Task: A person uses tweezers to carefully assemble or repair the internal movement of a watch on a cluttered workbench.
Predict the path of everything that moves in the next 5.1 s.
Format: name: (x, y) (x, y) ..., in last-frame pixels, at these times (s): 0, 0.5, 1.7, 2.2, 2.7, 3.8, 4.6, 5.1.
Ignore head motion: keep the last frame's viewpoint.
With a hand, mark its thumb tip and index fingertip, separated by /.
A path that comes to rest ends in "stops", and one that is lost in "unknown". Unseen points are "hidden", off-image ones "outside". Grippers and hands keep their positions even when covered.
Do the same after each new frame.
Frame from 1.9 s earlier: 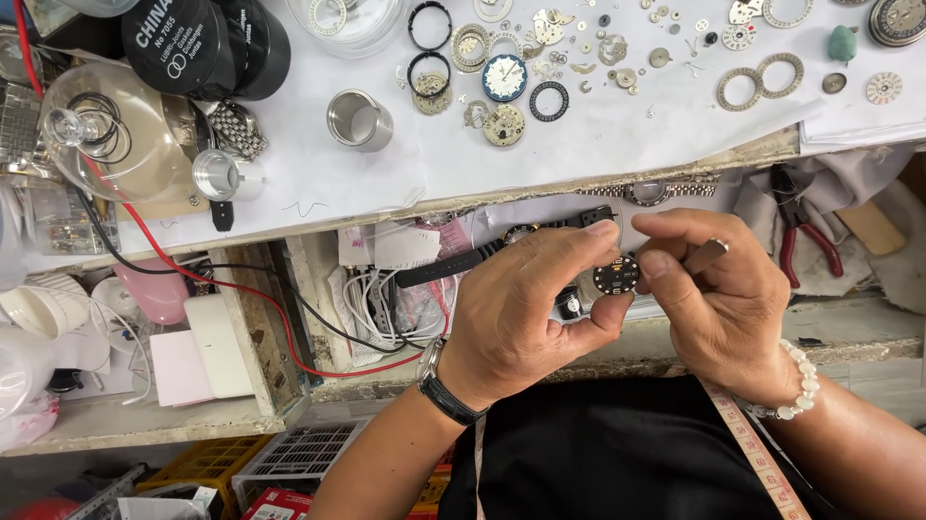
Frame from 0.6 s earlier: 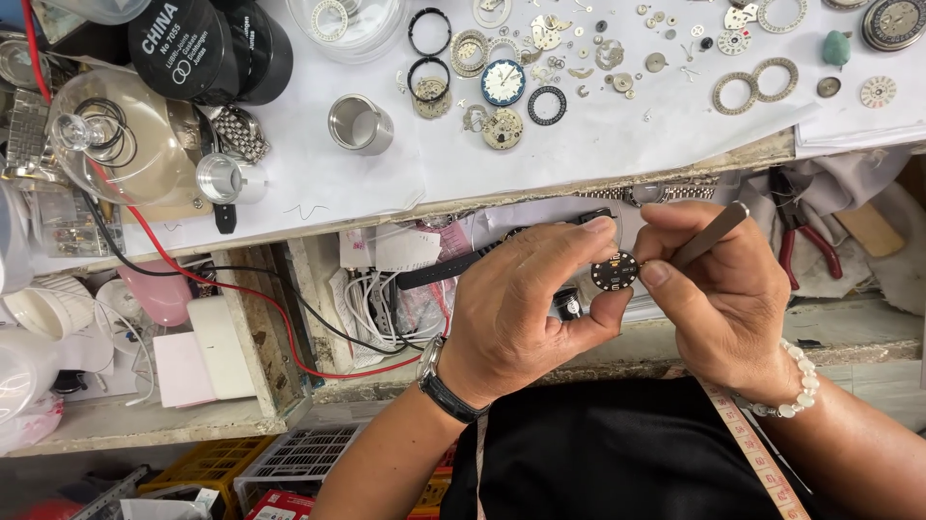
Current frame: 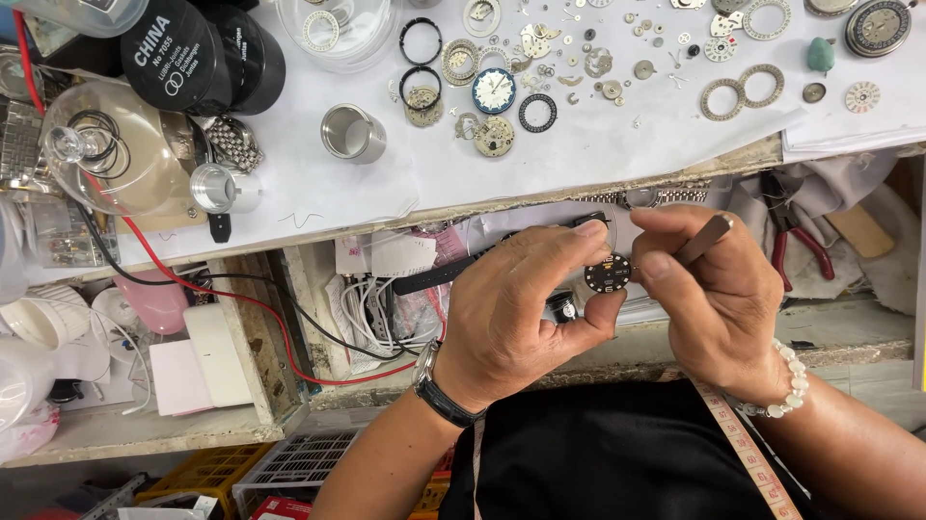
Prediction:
black watch dial with movement: (608, 273) (608, 270) (603, 267) (603, 264) (603, 266) (596, 264) stops
metal tweezers: (694, 247) (693, 245) (692, 240) (694, 232) (692, 236) (688, 238) (687, 228) (694, 228)
left hand: (616, 273)/(589, 234) (618, 273)/(588, 231) (614, 266)/(583, 225) (610, 263)/(585, 223) (610, 263)/(585, 223) (606, 262)/(580, 222) stops

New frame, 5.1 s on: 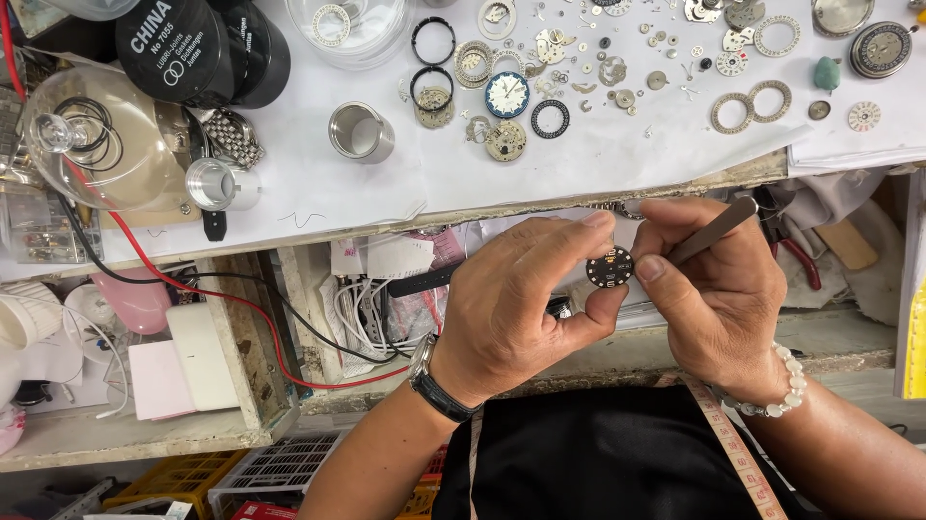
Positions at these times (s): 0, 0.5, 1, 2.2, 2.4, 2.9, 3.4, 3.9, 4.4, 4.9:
black watch dial with movement: (609, 267) (611, 268) (613, 270) (611, 264) (612, 263) (610, 261) (611, 259) (596, 169) (615, 148) (611, 149)
metal tweezers: (702, 238) (701, 239) (703, 240) (704, 235) (703, 235) (701, 233) (701, 231) (866, 257) (738, 254) (731, 240)
left hand: (618, 267)/(596, 226) (616, 265)/(598, 224) (618, 265)/(600, 225) (618, 264)/(597, 217) (618, 262)/(598, 215) (615, 258)/(597, 215) (617, 259)/(596, 212) (612, 187)/(576, 99) (620, 169)/(605, 70) (609, 163)/(602, 70)
right hand: (648, 259)/(655, 210) (651, 253)/(651, 210) (652, 252)/(651, 211) (651, 249)/(654, 206) (650, 248)/(652, 206) (650, 245)/(650, 206) (654, 247)/(650, 203) outside/(869, 209) (704, 233)/(705, 217) (705, 224)/(695, 215)

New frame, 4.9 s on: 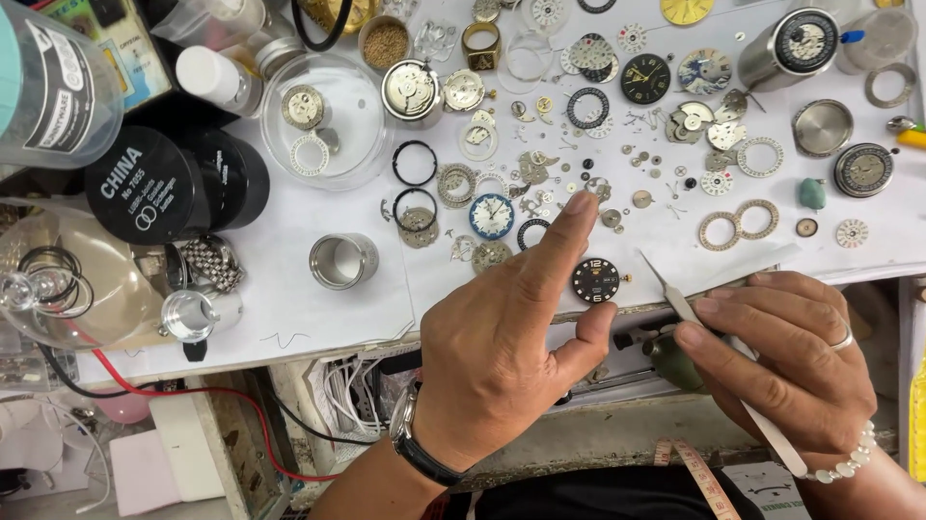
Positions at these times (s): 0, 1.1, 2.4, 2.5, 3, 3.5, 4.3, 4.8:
metal tweezers: (723, 364) (690, 377) (696, 379) (695, 379) (693, 379) (691, 379) (686, 378) (696, 380)
right hand: (695, 340)/(685, 334) (665, 359)/(651, 353) (660, 348)/(669, 346) (659, 348)/(665, 346) (654, 349)/(658, 347) (651, 349)/(655, 346) (649, 356)/(651, 344) (658, 340)/(660, 341)

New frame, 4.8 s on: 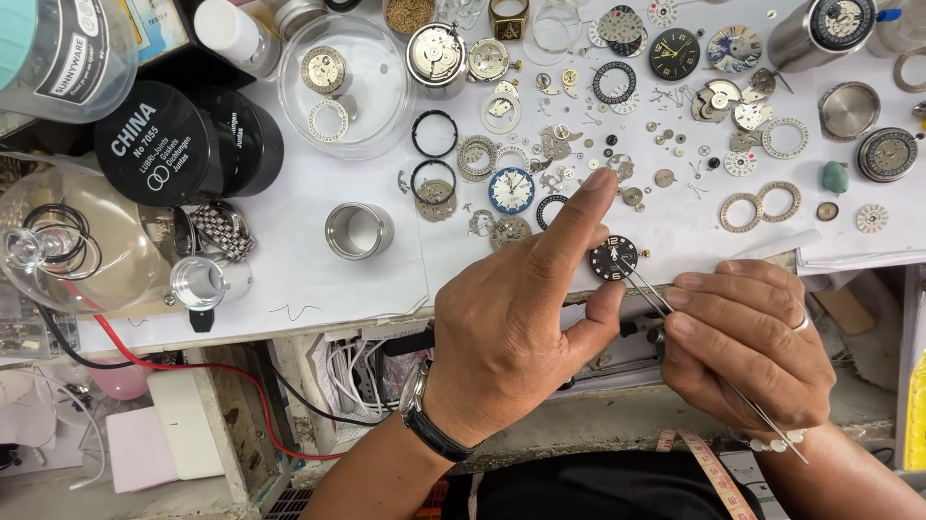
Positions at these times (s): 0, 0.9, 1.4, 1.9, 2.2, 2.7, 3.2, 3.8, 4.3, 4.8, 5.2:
metal tweezers: (712, 361) (712, 375) (697, 364) (697, 365) (697, 364) (693, 361) (705, 367) (708, 364) (699, 358) stops
left hand: (607, 263)/(600, 199) (624, 266)/(596, 193) (615, 286)/(637, 283) (624, 276)/(642, 277) (625, 274)/(640, 276) (624, 276)/(632, 279) (624, 282)/(630, 265) (599, 261)/(613, 216) (597, 257)/(610, 203) (608, 269)/(630, 264) (614, 280)/(629, 263)
right hand: (674, 323)/(678, 323) (666, 336)/(681, 326) (657, 321)/(662, 321) (654, 314)/(659, 318) (654, 311)/(657, 317) (654, 310)/(656, 315) (668, 319)/(672, 318) (664, 317)/(669, 314) (652, 313)/(661, 309) stops

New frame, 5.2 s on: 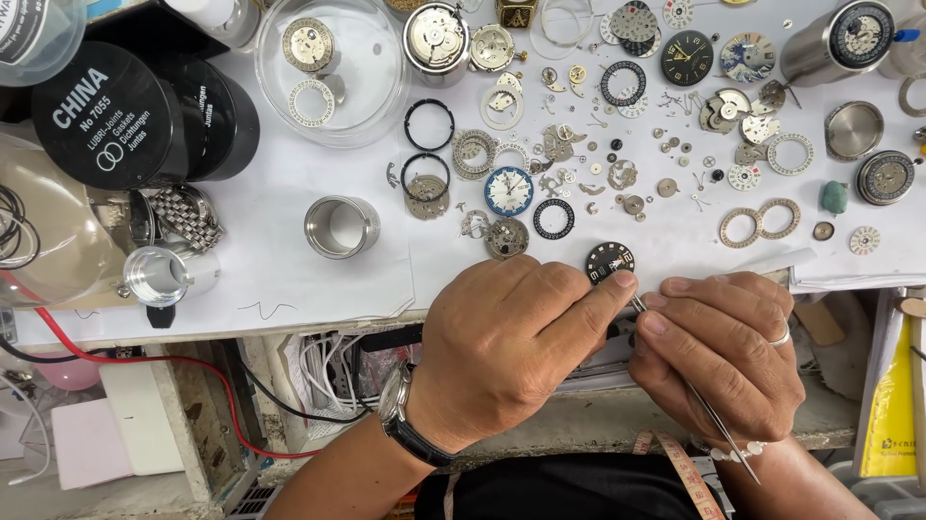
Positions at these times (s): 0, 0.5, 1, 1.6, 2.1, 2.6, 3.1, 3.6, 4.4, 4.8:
metal tweezers: (686, 378) (686, 378) (686, 378) (687, 380) (744, 384) (762, 395) (753, 396) (698, 389) (685, 382) (684, 381)
left hand: (611, 295)/(627, 278) (612, 300)/(626, 280) (612, 300)/(626, 278) (610, 296)/(627, 279) (606, 276)/(619, 215) (608, 290)/(600, 203) (609, 297)/(593, 215) (633, 294)/(597, 221) (616, 284)/(604, 222) (617, 285)/(606, 221)
right hand: (641, 319)/(651, 322) (642, 319)/(649, 324) (641, 321)/(648, 322) (640, 322)/(649, 323) (703, 349)/(727, 333) (718, 363)/(737, 335) (706, 359)/(728, 337) (656, 330)/(666, 329) (647, 330)/(653, 327) (651, 327)/(650, 325)

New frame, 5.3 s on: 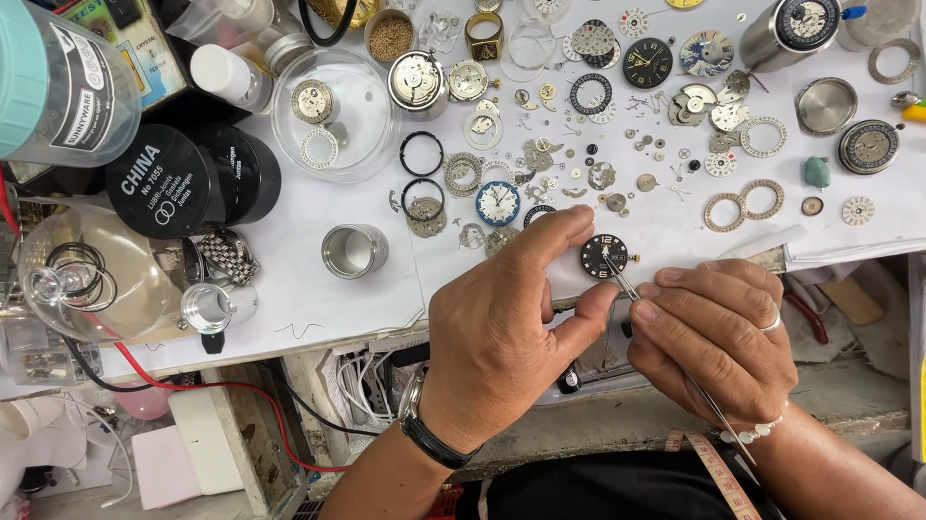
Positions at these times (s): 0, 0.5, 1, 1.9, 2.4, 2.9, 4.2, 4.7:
metal tweezers: (681, 363) (682, 363) (731, 376) (756, 385) (735, 372) (729, 361) (685, 238) (625, 248)
left hand: (604, 275)/(579, 220) (604, 277)/(579, 221) (615, 280)/(578, 212) (604, 286)/(564, 208) (618, 287)/(582, 249) (610, 340)/(563, 342) (592, 380)/(553, 372) (588, 378)/(553, 370)
right hand: (642, 313)/(642, 310) (640, 318)/(647, 313) (701, 366)/(708, 323) (708, 364)/(708, 325) (683, 339)/(705, 315) (681, 320)/(707, 296) (630, 237)/(631, 199) (539, 249)/(529, 230)

